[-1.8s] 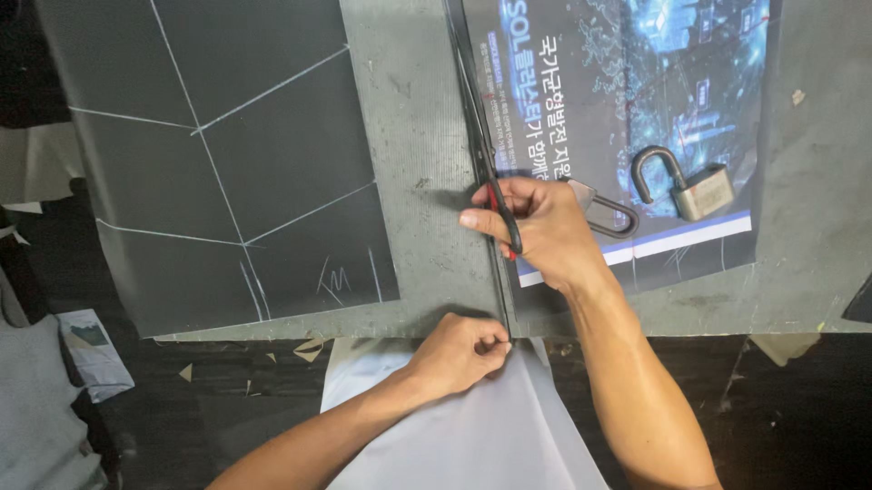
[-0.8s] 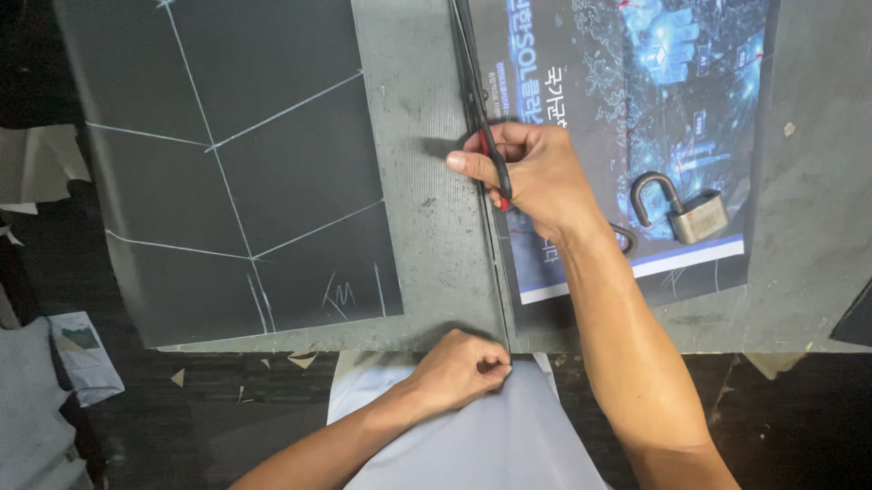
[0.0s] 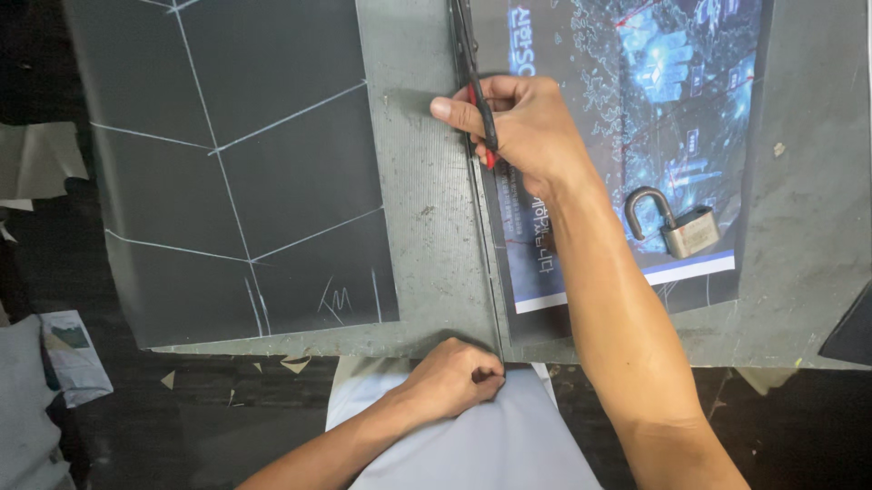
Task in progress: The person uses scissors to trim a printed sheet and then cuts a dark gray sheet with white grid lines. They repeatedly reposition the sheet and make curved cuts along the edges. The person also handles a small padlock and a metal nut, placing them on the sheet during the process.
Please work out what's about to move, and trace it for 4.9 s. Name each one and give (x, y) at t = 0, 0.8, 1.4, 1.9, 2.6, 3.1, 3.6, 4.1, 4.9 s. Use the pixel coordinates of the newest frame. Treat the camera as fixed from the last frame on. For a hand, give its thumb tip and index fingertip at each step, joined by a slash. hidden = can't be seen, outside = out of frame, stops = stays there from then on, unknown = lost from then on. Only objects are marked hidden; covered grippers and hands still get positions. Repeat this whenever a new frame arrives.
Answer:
red and black handled scissors: (471, 61) (869, 113) outside outside (786, 312) outside outside stops
blue printed paper template: (629, 136) (629, 136) (640, 139) (625, 129) (583, 175) (619, 186) stops
dark gray lined sheet with curved end and beige back: (668, 295) (668, 295) (659, 323) (637, 327) (841, 194) outside stops
open padlock with short shackle: (681, 229) (681, 229) (681, 229) (681, 229) (681, 229) (681, 229) (681, 229) (681, 229) (514, 163)
padlock with long shackle: (604, 251) (604, 251) (604, 251) (604, 251) (604, 251) (599, 136) outside hidden hidden
left hand: (500, 382)/(499, 377) (368, 421)/(359, 412) (557, 313)/(531, 309) (523, 302)/(506, 303) (467, 63)/(468, 21) (557, 147)/(560, 98) (460, 29)/outside outside (523, 196)/(543, 148)
right hand: (438, 109)/(456, 112) (795, 171)/(832, 137) (763, 31)/outside (753, 21)/outside (755, 361)/(781, 321) outside (809, 284)/(850, 219) outside (767, 212)/(833, 164)

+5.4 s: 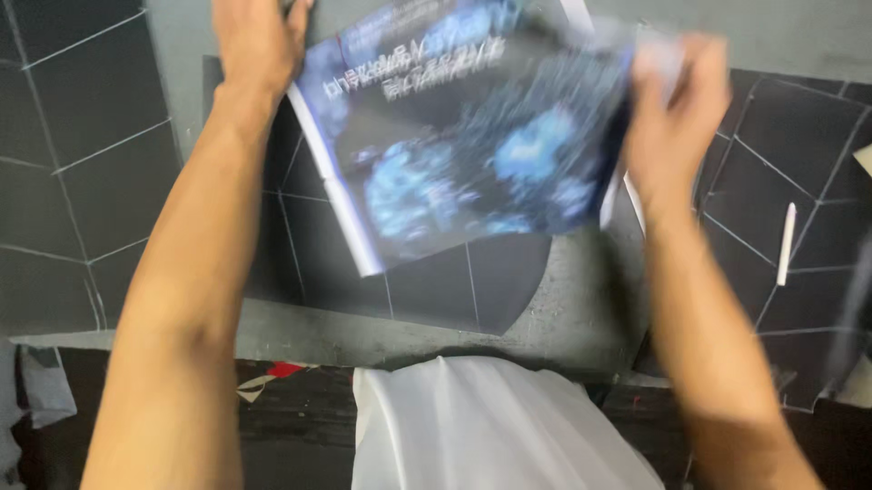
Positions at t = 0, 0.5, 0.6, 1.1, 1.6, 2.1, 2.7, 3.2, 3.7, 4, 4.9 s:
blue printed paper template: (463, 129) (666, 27) (623, 92) stops
dark gray lined sheet with curved end and beige back: (409, 283) (378, 214) (380, 229) (405, 309) (399, 299) (393, 301) (396, 296) (397, 293) (397, 292) (403, 289) (406, 298)
right hand: (648, 61)/(665, 57) outside (731, 44)/(790, 17) (514, 398)/(509, 308) (540, 334)/(532, 302) (543, 273)/(550, 236) (541, 275)/(544, 245) (467, 301)/(463, 267) (466, 303)/(464, 267) (465, 305)/(462, 269) (490, 296)/(499, 260)

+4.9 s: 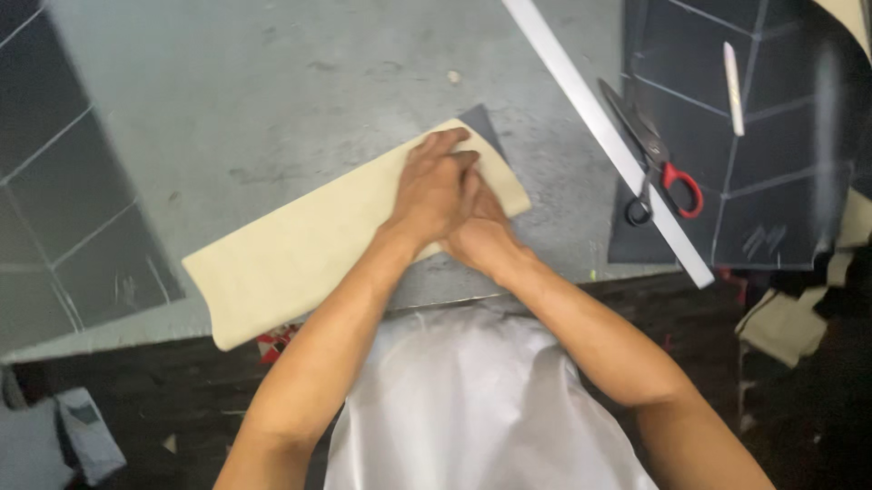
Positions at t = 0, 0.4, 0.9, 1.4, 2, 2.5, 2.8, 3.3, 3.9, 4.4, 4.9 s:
red and black handled scissors: (654, 157) (654, 157) (660, 158) (588, 278) (555, 249) (557, 248) (559, 245) (559, 242) (556, 227) (552, 217) (551, 203)
dark gray lined sheet with curved end and beige back: (347, 231) (368, 224) (368, 224) (368, 224) (362, 230) (358, 228) (358, 229) (355, 229) (350, 233) (344, 238) (343, 238)
left hand: (475, 174)/(480, 156) (513, 176)/(491, 163) (523, 194)/(494, 155) (503, 186)/(500, 164) (496, 189)/(499, 165) (495, 189)/(498, 165) (493, 189)/(498, 164) (493, 190)/(496, 164) (490, 186)/(480, 153) (492, 187)/(475, 150) (488, 185)/(468, 145)
right hand: (437, 217)/(437, 179) (598, 218)/(604, 192) (668, 213)/(680, 170) (593, 333)/(595, 311) (559, 308)/(554, 283) (553, 304)/(556, 282) (554, 299)/(558, 277) (556, 295)/(562, 277) (556, 284)/(562, 265) (555, 273)/(561, 253) (556, 256)/(560, 236)

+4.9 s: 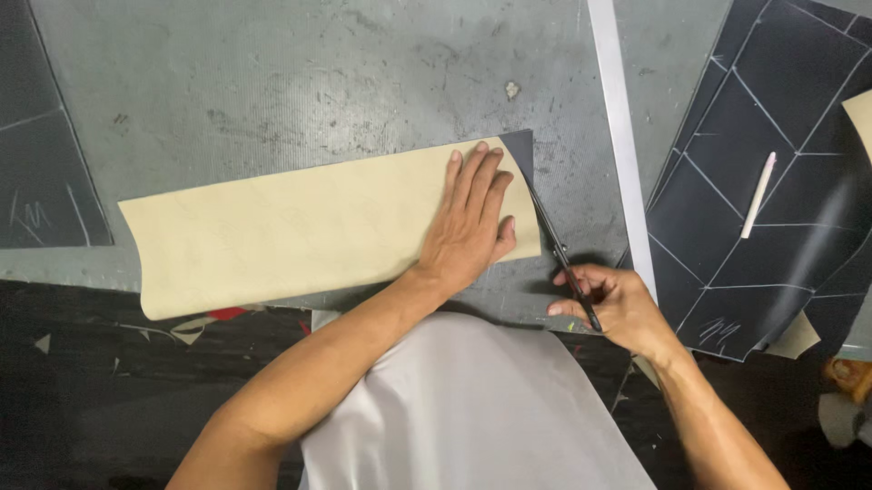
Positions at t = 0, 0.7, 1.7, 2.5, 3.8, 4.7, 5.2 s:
red and black handled scissors: (561, 253) (566, 240) (568, 216) (660, 208) stops
dark gray lined sheet with curved end and beige back: (330, 226) (332, 229) (330, 228) (353, 222) (437, 392) (299, 231) (241, 184)
left hand: (508, 219)/(503, 171) (509, 221)/(503, 174) (509, 220)/(502, 163) (293, 49)/(268, 1) (329, 440)/(333, 332) (39, 282)/outside (209, 338)/(121, 282)
right hand: (550, 309)/(556, 285) (560, 295)/(563, 267) (574, 283)/(577, 253) (638, 280)/(693, 224) outside (548, 121)/(566, 80) (513, 196)/(486, 180)

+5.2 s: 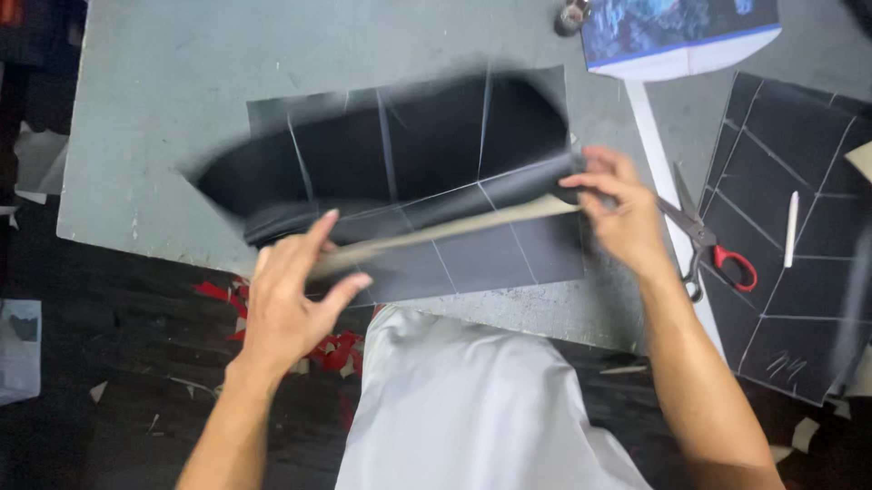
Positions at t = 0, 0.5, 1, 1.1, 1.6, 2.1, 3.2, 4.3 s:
dark gray lined sheet with curved end and beige back: (395, 170) (404, 196) (419, 188) (417, 186) (415, 188) (414, 188) (417, 177) (412, 176)
left hand: (358, 274)/(324, 213) (279, 221)/(255, 211) (286, 184)/(257, 175) (273, 176)/(253, 165) (265, 180)/(251, 166) (264, 184)/(251, 169) (267, 153)/(253, 146) (268, 197)/(254, 182)
right hand: (582, 195)/(564, 178) (557, 204)/(581, 188) (561, 232)/(602, 195) (566, 227)/(597, 194) (570, 219)/(585, 194) (568, 219)/(584, 192) (561, 222)/(578, 197) (558, 221)/(577, 194)

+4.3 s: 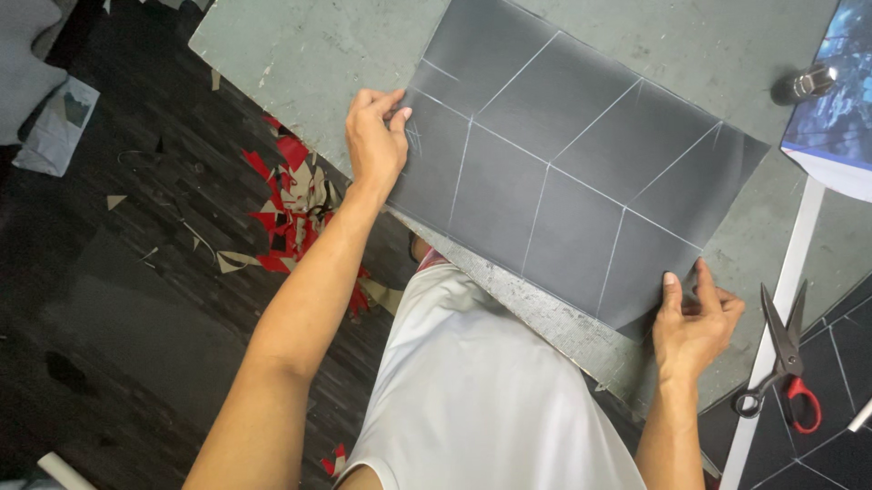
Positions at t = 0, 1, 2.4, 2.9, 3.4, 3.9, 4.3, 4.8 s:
dark gray lined sheet with curved end and beige back: (552, 163) (554, 167) (570, 169) (571, 171) (572, 168) (577, 160) (572, 149) (555, 121)
left hand: (405, 112)/(401, 91) (407, 110)/(402, 94) (392, 116)/(395, 93) (383, 138)/(381, 115) (383, 138)/(380, 118) (392, 121)/(387, 98) (417, 63)/(415, 47) (441, 22)/outside
right hand: (666, 279)/(701, 262) (667, 280)/(701, 263) (679, 290)/(718, 264) (672, 290)/(713, 261) (672, 289)/(712, 259) (713, 255)/(750, 229) (785, 126)/(849, 89) (764, 95)/(804, 65)

